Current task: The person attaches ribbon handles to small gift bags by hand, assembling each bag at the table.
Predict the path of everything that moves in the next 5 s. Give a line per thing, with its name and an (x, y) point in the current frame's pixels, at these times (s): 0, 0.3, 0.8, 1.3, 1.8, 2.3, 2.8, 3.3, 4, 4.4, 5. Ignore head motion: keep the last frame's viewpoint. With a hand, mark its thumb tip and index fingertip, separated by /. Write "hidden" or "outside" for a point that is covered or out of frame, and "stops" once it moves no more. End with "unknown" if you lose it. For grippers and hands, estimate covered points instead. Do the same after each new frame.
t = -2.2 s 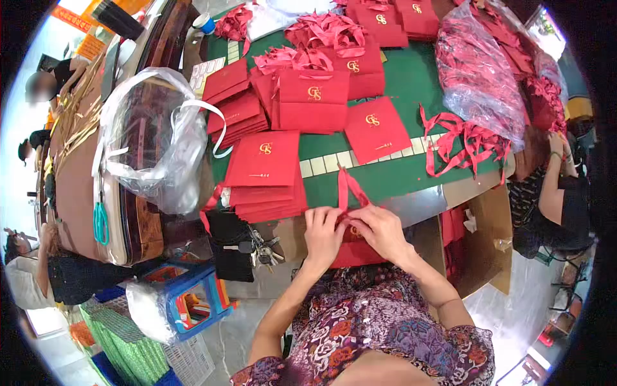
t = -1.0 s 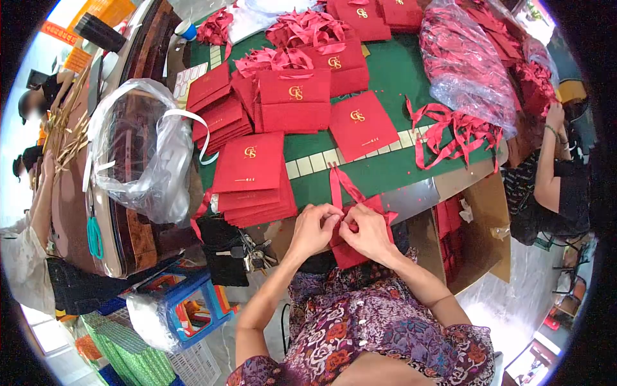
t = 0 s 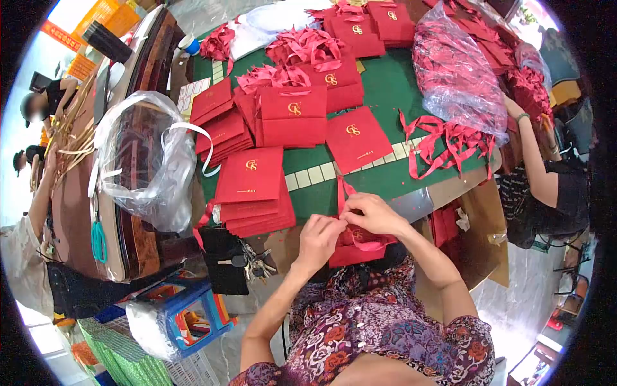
red gift bag with gold logo: (357, 241) (357, 239) (354, 239) (355, 232) (356, 229) (290, 112) (308, 119) stops
red gift bag with gold logo: (358, 139) (358, 139) (358, 139) (358, 139) (358, 139) (358, 139) (358, 139) (360, 141) (367, 155) (355, 205) (349, 222)
red ribbon handle: (365, 243) (358, 229) (359, 230) (361, 226) (365, 172) (280, 81) (313, 98) stops
red ribbon handle: hidden hidden hidden hidden hidden (431, 147) (426, 175) (417, 185) (429, 171) (424, 184) (417, 193)
left hand: (340, 230)/(343, 224) (335, 208)/(330, 204) (344, 202)/(338, 203) (346, 201)/(343, 193) (343, 237)/(335, 210) (286, 123)/(268, 107) (294, 130)/(268, 114) (357, 179)/(366, 161) (358, 186)/(357, 168) (354, 189)/(342, 165) (344, 217)/(333, 193)
right hand: (342, 218)/(346, 215) (348, 190)/(349, 188) (355, 199)/(358, 194) (357, 189)/(354, 190) (374, 147)/(370, 146) (403, 164)/(405, 154) (383, 211)/(378, 207) (359, 229)/(361, 218) (388, 173)/(393, 170) (383, 214)/(387, 209) (357, 202)/(356, 198)

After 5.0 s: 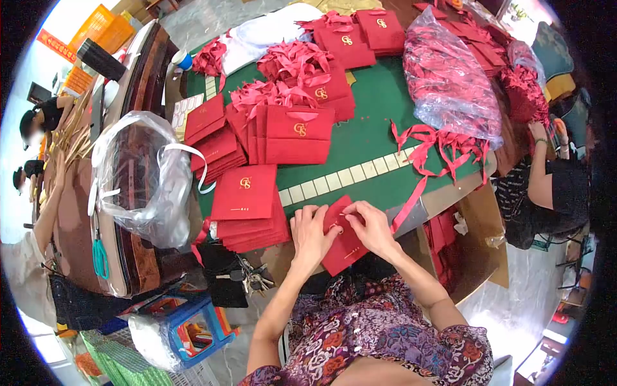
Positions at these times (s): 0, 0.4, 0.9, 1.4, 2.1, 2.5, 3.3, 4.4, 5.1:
red gift bag with gold logo: (342, 235) (343, 236) (345, 234) (346, 236) (351, 244) (336, 241) (336, 232) (325, 227) (329, 230)
red ribbon handle: (409, 205) (406, 205) (406, 205) (407, 203) (415, 198) (398, 220) (363, 233) (340, 242) (333, 212)
left hand: (338, 230)/(326, 207) (338, 226)/(329, 210) (334, 221)/(338, 206) (332, 219)/(338, 208) (349, 224)/(346, 216) (351, 228)/(353, 225) (331, 210)/(333, 198) (342, 255)/(336, 250) (309, 231)/(305, 205)
right hand: (350, 216)/(349, 211) (348, 214)/(350, 209) (347, 216)/(351, 212) (346, 214)/(350, 206) (362, 213)/(361, 206) (353, 218)/(352, 218) (365, 242)/(371, 236) (348, 250)/(347, 243) (331, 230)/(331, 223)

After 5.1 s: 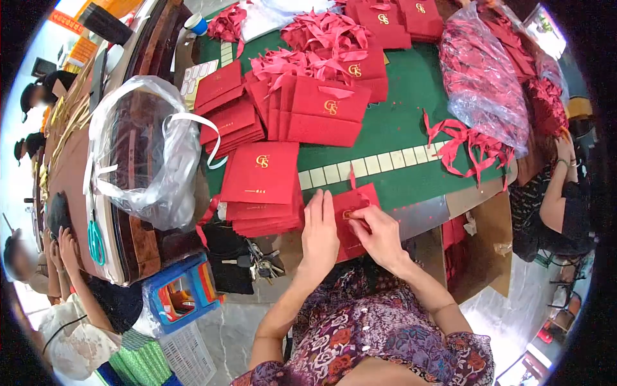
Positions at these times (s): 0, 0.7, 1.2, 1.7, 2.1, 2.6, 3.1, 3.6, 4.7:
red gift bag with gold logo: (352, 222) (373, 230) (382, 226) (377, 229) (376, 235) (372, 237) (370, 236) (371, 233) (334, 218)
red ribbon handle: (361, 205) (366, 215) (369, 217) (371, 228) (371, 234) (375, 224) (369, 225) (369, 223) (353, 163)
left hand: (330, 220)/(329, 192) (341, 216)/(350, 210) (345, 218)/(354, 210) (354, 221)/(353, 210) (356, 230)/(364, 222) (354, 217)/(360, 211) (352, 192)/(342, 192) (356, 192)/(355, 190) (332, 234)/(327, 226)
right hand: (354, 222)/(355, 215) (357, 222)/(362, 217) (357, 223)/(363, 218) (370, 218)/(370, 207) (360, 217)/(361, 211) (354, 196)/(355, 194) (366, 188)/(372, 181) (367, 194)/(366, 191) (431, 137)/(436, 126)

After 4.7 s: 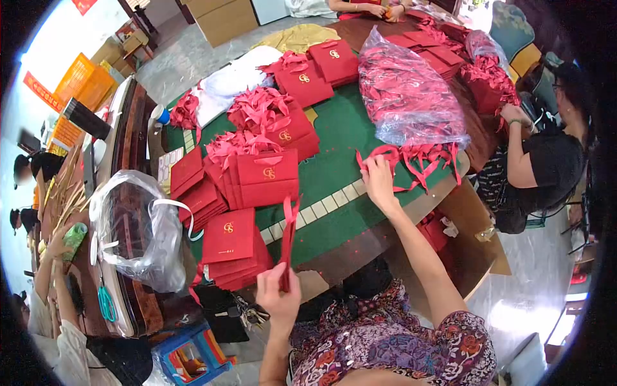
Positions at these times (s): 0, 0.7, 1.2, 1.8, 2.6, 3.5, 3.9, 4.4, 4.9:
red gift bag with gold logo: (286, 259) (313, 260) (320, 269) (322, 267) (314, 271) (311, 269) (302, 270) (303, 266) (318, 267)
red ribbon handle: (290, 212) (290, 208) (279, 221) (275, 225) stops
red ribbon handle: (376, 162) (349, 205) (346, 212) (343, 226) (334, 256) (318, 220) (303, 248) (303, 271) (313, 257)
left hand: (289, 272)/(281, 265) (322, 251)/(310, 234) (319, 256)/(307, 244) (314, 254)/(314, 245) (322, 255)/(320, 254) (324, 256)/(312, 241) (311, 268)/(300, 248) (299, 267)/(300, 260) (299, 264)/(292, 254)
right hand: (365, 168)/(367, 157) (340, 238)/(342, 228) (335, 238)/(336, 235) (321, 249)/(327, 246) (318, 246)/(323, 243) (313, 227)/(312, 226) (301, 256)/(305, 255) (302, 273)/(304, 264) (314, 257)/(311, 253)

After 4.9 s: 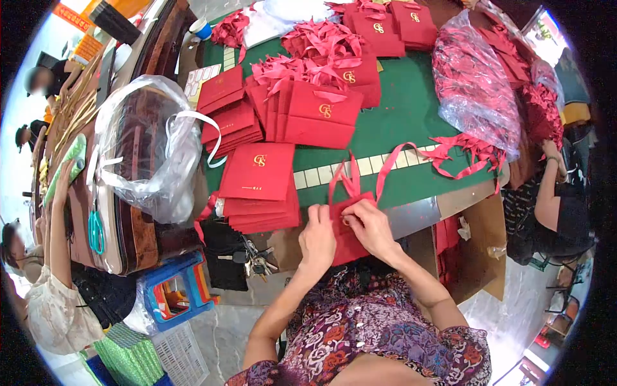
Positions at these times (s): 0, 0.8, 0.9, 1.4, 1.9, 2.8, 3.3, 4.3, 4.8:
red gift bag with gold logo: (349, 230) (365, 229) (366, 228) (364, 228) (361, 236) (359, 234) (360, 232) (351, 213) (342, 120)
red ribbon handle: (342, 174) (342, 174) (342, 174) (342, 174) (342, 174) (342, 174) (342, 174) (360, 153) hidden
red ribbon handle: (348, 218) (348, 215) (349, 215) (347, 213) (382, 236) (364, 227) (355, 219) (358, 176) (354, 94)
left hand: (328, 221)/(324, 207) (334, 213)/(338, 208) (335, 212)/(340, 207) (346, 216)/(343, 210) (345, 223)/(349, 219) (345, 194)/(337, 183) (348, 192)/(345, 190) (336, 205)/(316, 171) (267, 152)/(234, 124)
right hand: (349, 218)/(348, 213) (350, 219)/(354, 214) (351, 219)/(354, 214) (356, 215)/(355, 209) (350, 212)/(351, 211) (359, 183)/(366, 182) (356, 187)/(351, 181) (373, 141)/(375, 127) (359, 115)/(370, 104)

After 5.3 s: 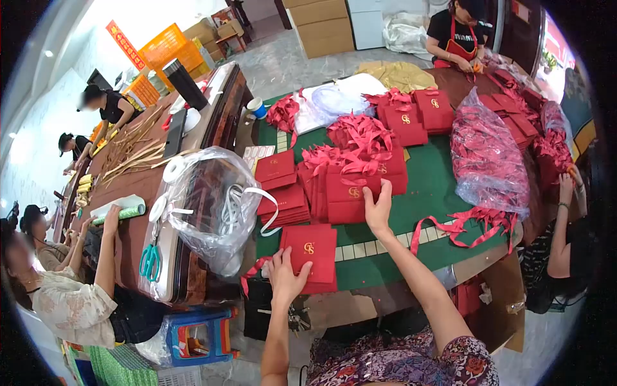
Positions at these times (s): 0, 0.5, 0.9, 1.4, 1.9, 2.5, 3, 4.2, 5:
red gift bag with gold logo: (353, 197) (334, 201) (329, 189) (331, 197) stops
red gift bag with gold logo: (309, 254) (309, 254) (309, 254) (309, 254) (309, 254) (314, 254) (329, 256) (393, 279) (389, 278)
red ribbon handle: (359, 172) (338, 171) (326, 155) (329, 164) (327, 156) (328, 162) stops
red ribbon handle: (424, 220) (424, 220) (424, 220) (424, 220) (424, 220) (424, 220) (424, 220) (424, 231) (421, 240)
stack of red gift bags with handles: (333, 185) (325, 185) (321, 176) stops
left hand: (309, 264)/(287, 248) (310, 265)/(290, 248) (311, 265)/(290, 249) (311, 265)/(285, 247) (311, 265)/(285, 248) (306, 264)/(278, 250) (303, 264)/(281, 249) (382, 282)/(380, 256) (380, 274)/(388, 263)
right hand: (366, 187)/(376, 180) (338, 222)/(335, 197) (333, 205)/(325, 180) (343, 225)/(337, 205) (340, 217)/(330, 197) (327, 263)/(336, 243) (343, 258)/(347, 250) (412, 274)/(413, 270) (395, 269)/(399, 266)

